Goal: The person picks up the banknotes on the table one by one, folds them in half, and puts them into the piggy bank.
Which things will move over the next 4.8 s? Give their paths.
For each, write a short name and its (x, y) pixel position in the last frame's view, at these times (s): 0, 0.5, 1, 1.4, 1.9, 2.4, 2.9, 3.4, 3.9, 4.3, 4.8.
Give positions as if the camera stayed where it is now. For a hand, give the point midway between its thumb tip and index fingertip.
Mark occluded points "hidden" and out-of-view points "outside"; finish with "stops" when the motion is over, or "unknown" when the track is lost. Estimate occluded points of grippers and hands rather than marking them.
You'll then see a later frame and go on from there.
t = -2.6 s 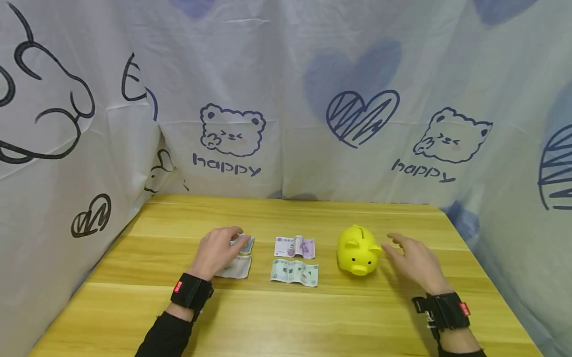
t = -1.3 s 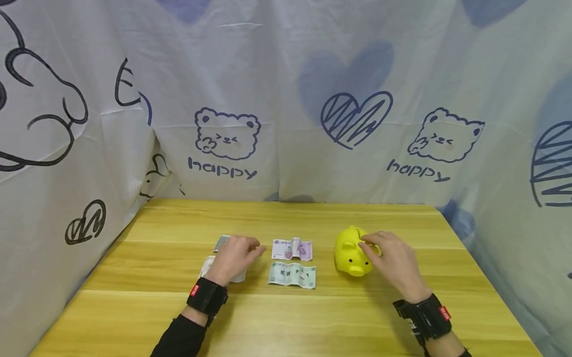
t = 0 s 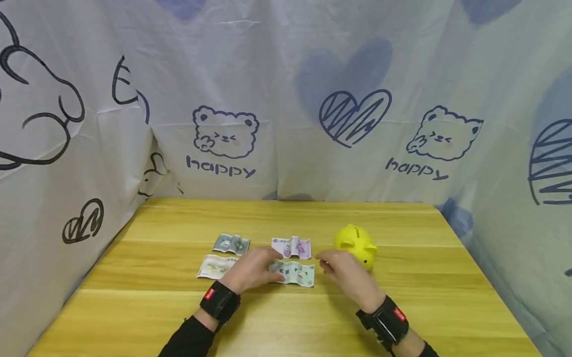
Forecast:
pale green banknote: (292, 274) (292, 274) (292, 273) (291, 274) (292, 268) (292, 263) (292, 260) (293, 259) (293, 254) stops
left hand: (283, 264) (283, 269) (282, 270) (283, 269) (282, 263) (284, 258) (284, 254) (286, 252) (289, 244) stops
right hand: (315, 258) (305, 265) (298, 272) (298, 271) (301, 260) (299, 251) (296, 250) (295, 245) stops

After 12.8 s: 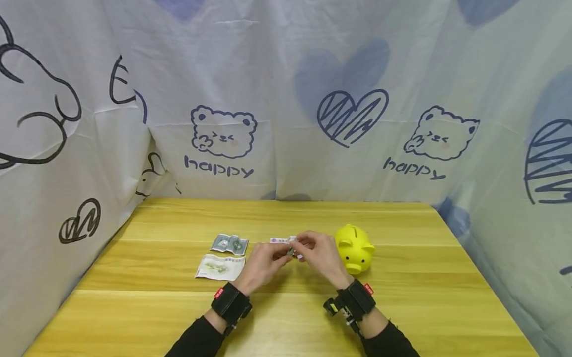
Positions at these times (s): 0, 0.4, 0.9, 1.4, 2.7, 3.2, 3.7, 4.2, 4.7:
pale green banknote: (292, 251) (294, 251) (293, 248) (292, 246) (294, 242) (294, 242) (299, 241) (310, 237) (325, 238)
left hand: (292, 249) (292, 250) (290, 250) (290, 248) (291, 252) (290, 251) (294, 249) (297, 242) (304, 240)
right hand: (289, 239) (290, 240) (290, 240) (291, 242) (286, 244) (287, 243) (293, 243) (303, 241) (317, 241)

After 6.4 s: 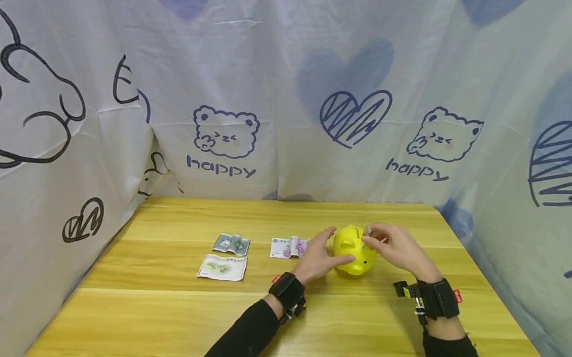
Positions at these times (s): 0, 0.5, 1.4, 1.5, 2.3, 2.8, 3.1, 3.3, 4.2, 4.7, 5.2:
left hand: (340, 237) (345, 233) (351, 236) stops
right hand: (355, 236) (356, 232) (359, 229) (358, 228) (355, 226) (352, 228) (352, 229) (351, 228) stops

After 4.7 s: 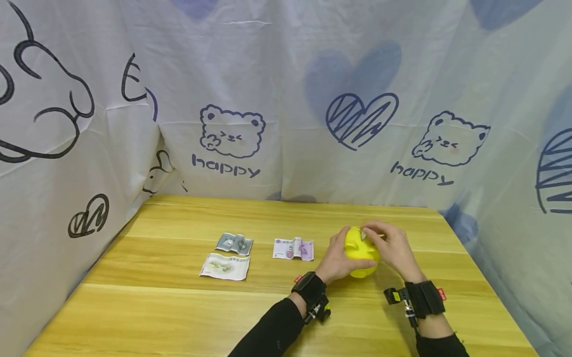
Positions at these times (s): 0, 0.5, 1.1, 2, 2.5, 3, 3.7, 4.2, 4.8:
left hand: (356, 239) (355, 239) (355, 240) (355, 240) (355, 240) (356, 240) (355, 240) (347, 240) (337, 245)

